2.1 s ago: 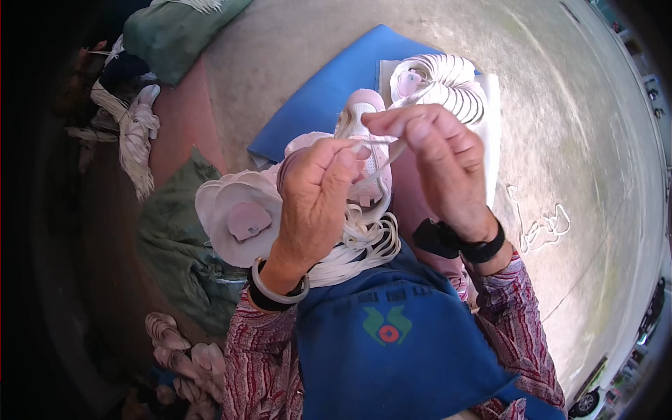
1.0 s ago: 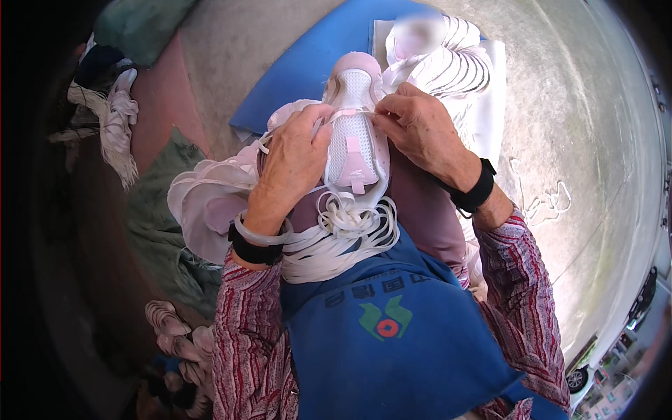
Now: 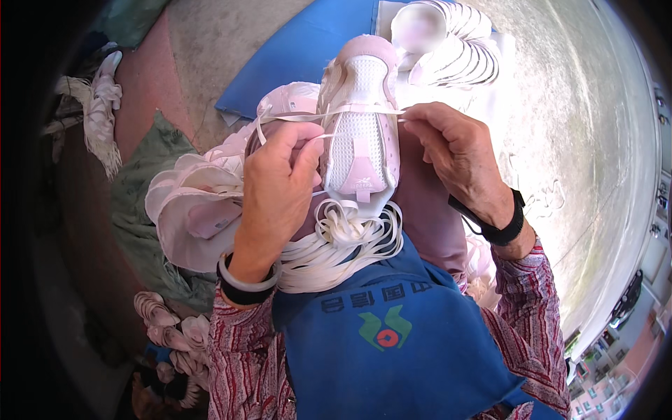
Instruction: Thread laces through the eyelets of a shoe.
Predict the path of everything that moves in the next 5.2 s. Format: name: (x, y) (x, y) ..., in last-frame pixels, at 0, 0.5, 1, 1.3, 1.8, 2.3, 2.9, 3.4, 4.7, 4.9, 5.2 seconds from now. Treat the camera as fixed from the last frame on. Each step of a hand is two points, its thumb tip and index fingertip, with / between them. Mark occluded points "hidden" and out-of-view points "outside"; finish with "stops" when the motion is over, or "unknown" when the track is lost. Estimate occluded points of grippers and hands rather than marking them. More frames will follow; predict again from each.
pink and white shoe upper: (362, 123) (362, 123) (361, 122) (359, 122) (361, 123) (362, 124) (359, 122) (361, 128) (344, 126) (342, 127) (346, 115)
white shoelace: (360, 109) (358, 105) (359, 105) (356, 104) (362, 104) (364, 105) (363, 103) (361, 109) (338, 104) (337, 108) (340, 93)
left hand: (315, 142)/(317, 127) (315, 125)/(314, 124) (321, 107)/(321, 107) (320, 105)/(321, 106) (335, 100)/(324, 107) (336, 102)/(330, 96) (337, 125)/(323, 93) (333, 127)/(328, 113) (323, 107)/(325, 95) (322, 113)/(325, 99) (329, 108)/(328, 96)
right hand: (417, 128)/(409, 113) (412, 108)/(410, 100) (397, 108)/(400, 104) (386, 104)/(390, 106) (387, 101)/(393, 102) (388, 103)/(393, 104) (382, 137)/(399, 105) (395, 130)/(391, 112) (343, 123)/(354, 111) (345, 131)/(350, 119) (352, 119)/(352, 109)

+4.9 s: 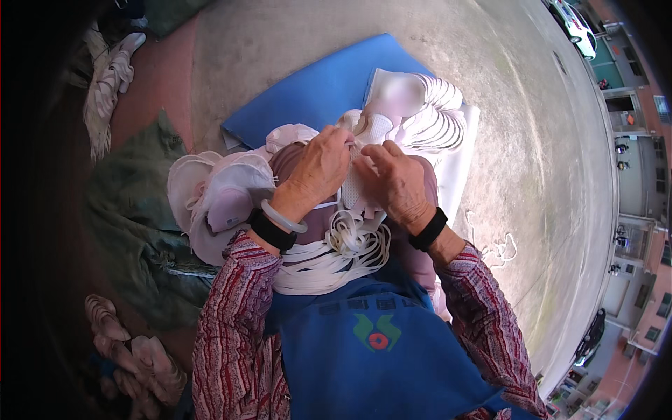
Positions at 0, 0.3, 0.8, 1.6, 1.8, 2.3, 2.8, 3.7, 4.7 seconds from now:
pink and white shoe upper: (359, 160) (362, 153) (374, 159) (374, 159) (374, 159) (374, 159) (375, 158) (371, 153) (346, 148)
white shoelace: (357, 146) (360, 136) (363, 170) (409, 196) (423, 224) (360, 191) (363, 201) (366, 172) (337, 156)
left hand: (345, 148)/(348, 138) (352, 144)/(352, 136) (336, 161)/(336, 176) (428, 323)/(423, 320) (394, 257)/(397, 257) (382, 206)/(379, 220) (377, 249)/(373, 258) (360, 135)/(352, 135) (331, 136)/(331, 140)
right hand: (361, 163)/(365, 155) (364, 157)/(365, 150) (373, 232)/(384, 248) (405, 204)/(389, 211) (433, 249)/(417, 260) (359, 287)/(350, 285) (400, 163)/(398, 163) (370, 184)/(370, 201) (353, 186)/(353, 192)

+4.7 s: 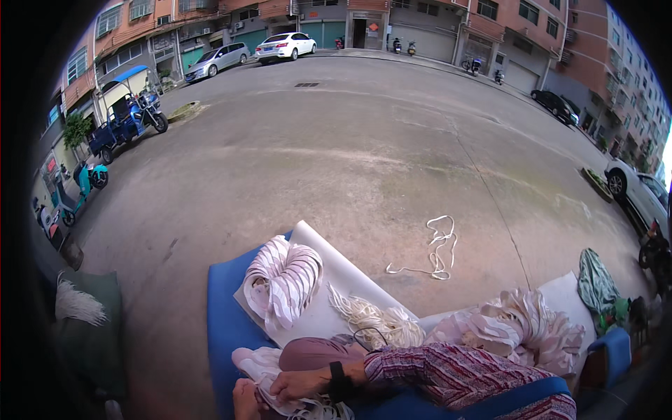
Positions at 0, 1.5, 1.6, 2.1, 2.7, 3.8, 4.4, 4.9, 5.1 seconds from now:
white shoelace: (265, 394) (287, 394) (286, 393) (286, 389) (259, 387) (271, 370) stops
left hand: (254, 384)/(257, 385) (322, 402)/(328, 408) (322, 403)/(328, 409) (331, 402)/(331, 405) unknown
right hand: (281, 401)/(287, 402) (292, 393)/(299, 396) (292, 395)/(300, 397) (297, 398)/(307, 400) (318, 320)/(319, 326) (291, 346)/(287, 344) (328, 368)/(324, 368) (331, 376)/(324, 376) (315, 372)/(312, 370)

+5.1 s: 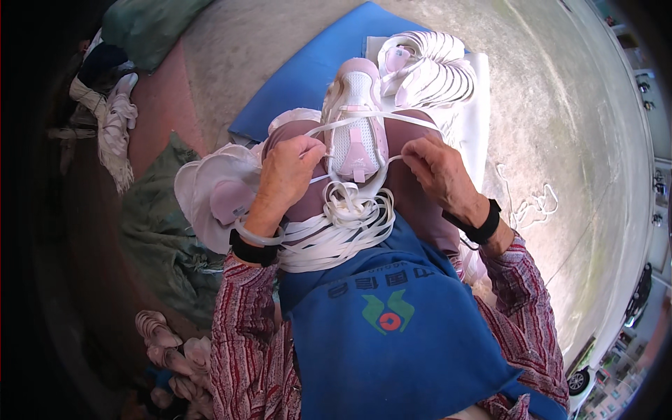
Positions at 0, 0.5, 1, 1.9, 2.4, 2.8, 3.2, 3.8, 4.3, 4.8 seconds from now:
left hand: (318, 144)/(316, 147) (315, 133)/(318, 136) (322, 118)/(323, 120) (328, 119)/(325, 116) (328, 116)/(326, 118) (329, 115)/(326, 114) (332, 116)/(330, 116) (333, 117)/(330, 117) (333, 117)/(333, 117) (330, 110)/(328, 112)
right hand: (408, 163)/(407, 158) (402, 134)/(402, 131) (390, 113)/(391, 116) (381, 117)/(388, 112) (381, 140)/(386, 131) (389, 133)/(390, 121) (386, 140)/(373, 120) (340, 172)/(337, 164) (351, 131)/(354, 123) (350, 124)/(351, 117)

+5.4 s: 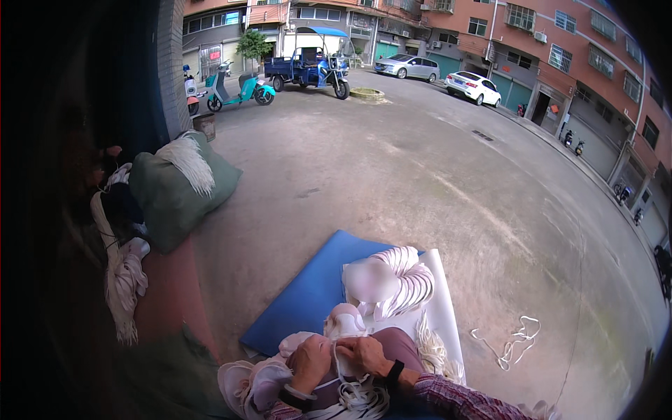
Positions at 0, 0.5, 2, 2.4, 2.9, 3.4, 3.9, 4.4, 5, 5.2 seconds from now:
white shoelace: (337, 353) (334, 351) (366, 368) (376, 374) (385, 368) (364, 383) (347, 344) (351, 338) (348, 347) (344, 349)
left hand: (330, 343)/(326, 341) (328, 339)/(324, 339) (353, 345)/(370, 358) (408, 398)/(408, 406) (386, 405)/(391, 403) (354, 350)/(364, 357) (346, 354)/(336, 342) (344, 361)/(347, 340) (340, 358)/(340, 343) (338, 365)/(335, 366)
right hand: (337, 347)/(337, 343) (334, 347)/(334, 341) outside (397, 363)/(393, 380) (392, 375)/(387, 385) (380, 402)/(372, 412) (375, 347)/(375, 340) (362, 344)/(363, 338) (367, 365)/(361, 341) (368, 367)/(367, 344)

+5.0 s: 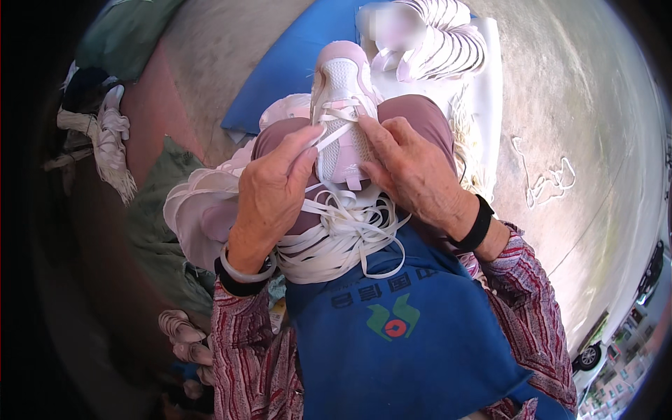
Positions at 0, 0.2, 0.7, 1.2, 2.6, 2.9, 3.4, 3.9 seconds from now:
white shoelace: (336, 130) (331, 134) (329, 144) (351, 161) (307, 143) (330, 137) (349, 124) (347, 122)
left hand: (320, 153)/(320, 123) (318, 165)/(313, 166) (310, 189)/(301, 214) (378, 232)/(372, 229) (132, 295)/(143, 305) (108, 315)/(105, 303) (310, 157)/(309, 146) (296, 145)/(293, 142)
right hand: (370, 166)/(364, 119) (371, 170)/(373, 126) (379, 200)/(374, 161) (379, 190)/(371, 170) (427, 134)/(430, 155) (443, 124)/(448, 143) (405, 136)/(397, 122) (425, 128)/(420, 121)

